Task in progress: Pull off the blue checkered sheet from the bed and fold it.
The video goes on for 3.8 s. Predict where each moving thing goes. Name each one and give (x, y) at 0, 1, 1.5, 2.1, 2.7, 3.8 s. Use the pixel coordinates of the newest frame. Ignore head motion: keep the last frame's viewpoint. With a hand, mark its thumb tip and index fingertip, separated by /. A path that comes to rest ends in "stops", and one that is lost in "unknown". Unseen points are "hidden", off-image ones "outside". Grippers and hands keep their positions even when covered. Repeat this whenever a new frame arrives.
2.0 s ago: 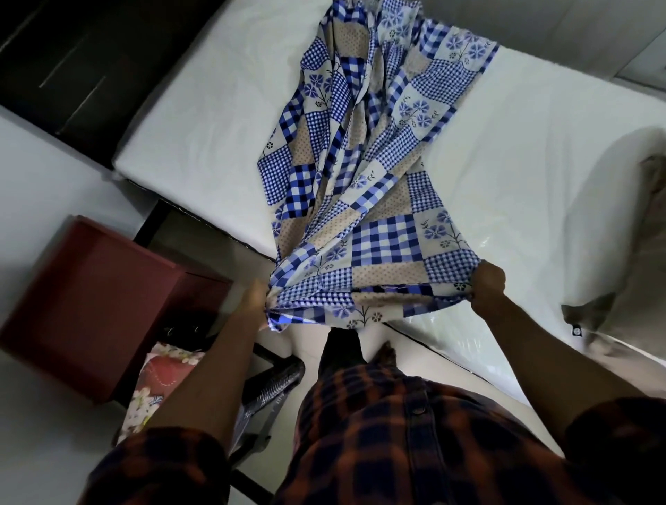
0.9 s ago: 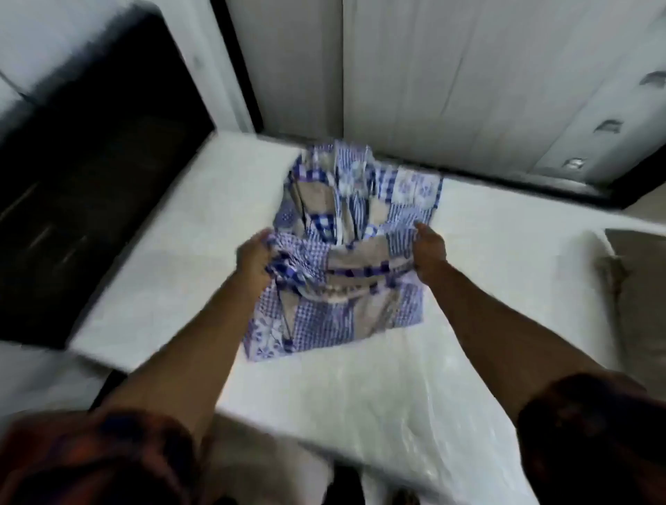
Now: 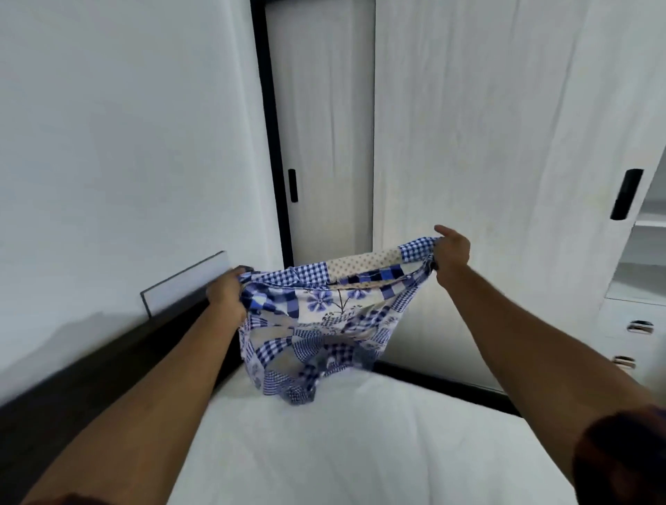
blue checkered patchwork sheet: (325, 323) (336, 427) (310, 322) (340, 462) (355, 492) (269, 333)
left hand: (244, 273)/(249, 270) (309, 442)/(320, 457) (262, 323)/(268, 326) outside outside outside
right hand: (443, 250)/(434, 231) (421, 416)/(415, 428) (399, 257)/(384, 265) (440, 429)/(426, 435) (433, 480)/(457, 502) (432, 121)/(378, 135)

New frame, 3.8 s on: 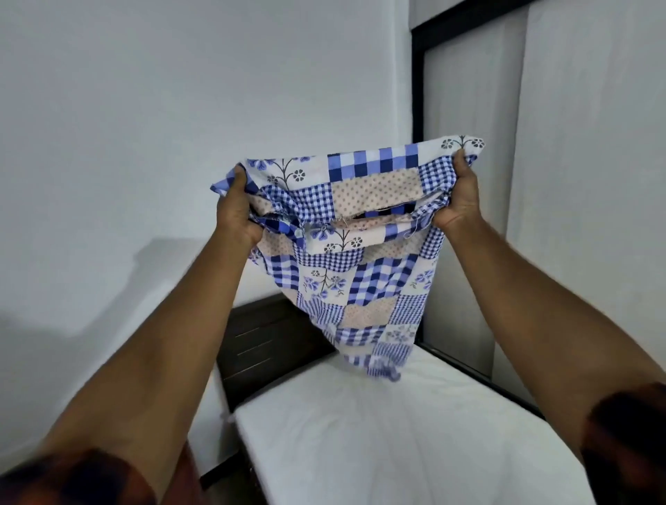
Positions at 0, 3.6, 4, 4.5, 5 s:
right hand: (451, 152)/(427, 160) outside outside outside outside

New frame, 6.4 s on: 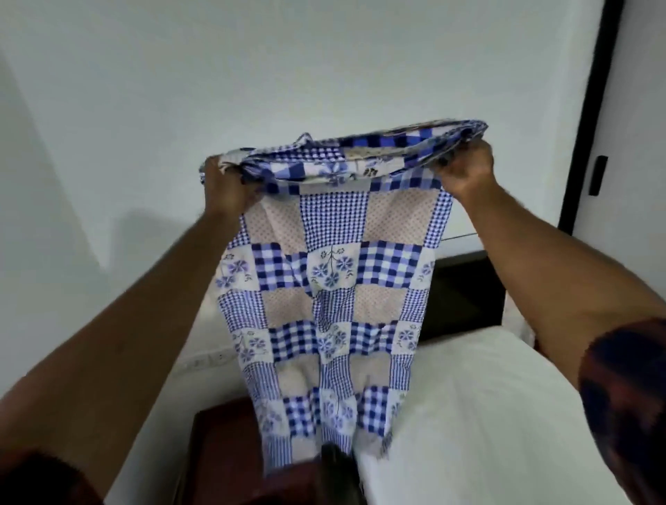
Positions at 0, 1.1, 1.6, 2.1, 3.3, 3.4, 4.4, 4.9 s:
blue checkered patchwork sheet: (333, 286) outside outside outside outside outside outside outside
left hand: (238, 165)/(247, 165) outside unknown

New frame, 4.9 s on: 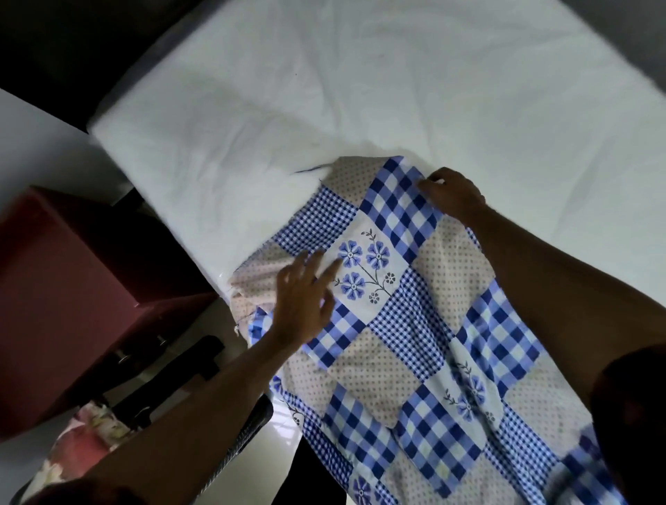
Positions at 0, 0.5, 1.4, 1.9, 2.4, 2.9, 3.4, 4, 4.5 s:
blue checkered patchwork sheet: (427, 364) (444, 368) (454, 370) (465, 385) (456, 386) (471, 389) (472, 393) (461, 396) (496, 440)
left hand: (329, 293)/(334, 258) (381, 297)/(354, 242) (432, 346)/(433, 274) (469, 393)/(479, 358) (462, 400)/(468, 356) (477, 425)/(498, 396) (480, 467)/(494, 441) (441, 497)/(437, 485) outside
right hand: (410, 178)/(424, 187) (463, 171)/(463, 175) (551, 252)/(544, 252) (553, 313)/(563, 302) (637, 285)/(641, 287) (625, 333)/(627, 332) (540, 399)/(544, 380) (559, 408)/(567, 377) outside

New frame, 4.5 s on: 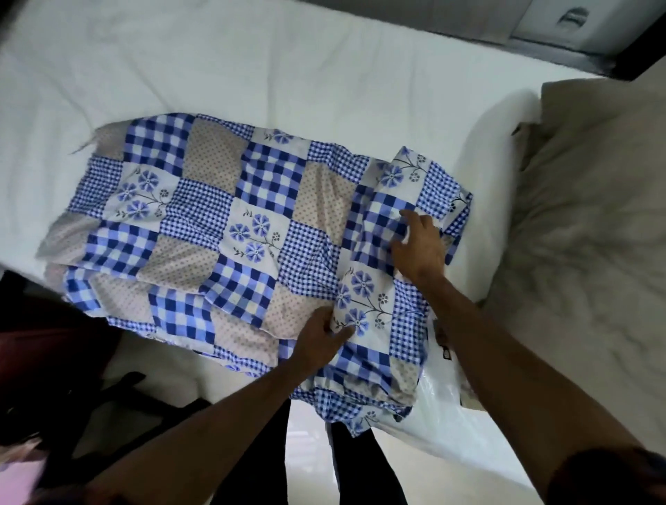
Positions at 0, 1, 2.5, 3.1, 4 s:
blue checkered patchwork sheet: (271, 255) (237, 245) (152, 223) (150, 228) (114, 232)
left hand: (355, 329)/(342, 316) (256, 282)/(249, 270) (36, 236)/(49, 214) (66, 260)/(77, 227) outside
right hand: (396, 239)/(403, 214) (326, 141)/(321, 156) (124, 159)/(158, 163) (137, 131)/(143, 133) (45, 92)/(45, 91)

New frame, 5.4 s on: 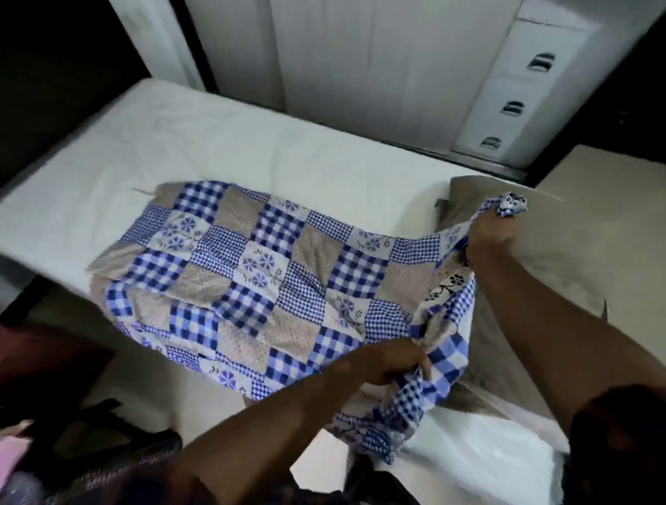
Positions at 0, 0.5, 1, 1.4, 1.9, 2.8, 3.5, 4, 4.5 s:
blue checkered patchwork sheet: (297, 297) (256, 289) (199, 267) (192, 269) (201, 262) (199, 257) (198, 258) (186, 257) (194, 247)
left hand: (422, 380)/(420, 373) (260, 319)/(261, 307) (110, 267)/(107, 271) (86, 270)/(86, 272) (142, 275)/(122, 270) (229, 336)/(231, 314) (120, 324)/(130, 315) (79, 288)/(79, 291) (164, 260)/(146, 252)
right hand: (491, 209)/(489, 208) (344, 186)/(345, 196) (195, 167)/(202, 172) (154, 186)/(163, 183) (232, 231)/(240, 216) (299, 224)/(303, 228) (265, 180)/(267, 185) (209, 171)/(205, 173) (194, 222)/(191, 208)

